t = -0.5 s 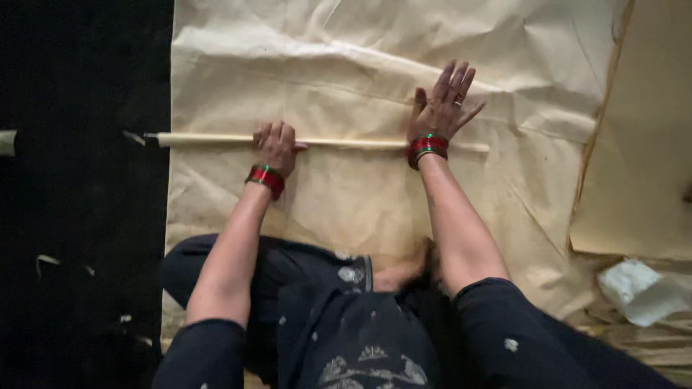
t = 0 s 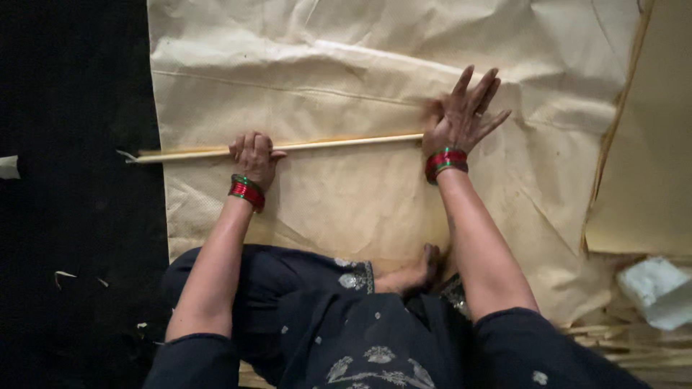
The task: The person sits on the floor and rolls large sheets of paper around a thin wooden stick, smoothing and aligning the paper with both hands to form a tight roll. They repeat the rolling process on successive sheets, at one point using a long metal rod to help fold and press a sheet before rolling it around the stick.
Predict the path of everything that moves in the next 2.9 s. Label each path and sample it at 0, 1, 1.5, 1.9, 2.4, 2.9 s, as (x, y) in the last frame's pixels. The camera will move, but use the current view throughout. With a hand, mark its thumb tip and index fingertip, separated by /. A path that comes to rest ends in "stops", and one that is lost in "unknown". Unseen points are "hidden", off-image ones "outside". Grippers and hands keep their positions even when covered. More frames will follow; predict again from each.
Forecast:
cream paper roll around a thin stick: (306, 146) (356, 150) (402, 180) (409, 142) (414, 98) (413, 187)
left hand: (291, 150)/(272, 144) (347, 150)/(332, 141) (332, 147)/(305, 119) (331, 109)/(300, 75) (344, 100)/(333, 86) (354, 182)/(341, 157)
right hand: (436, 101)/(472, 67) (378, 87)/(415, 45) (386, 130)/(421, 102) (341, 93)/(379, 59) (354, 52)/(384, 7) (364, 152)/(394, 125)

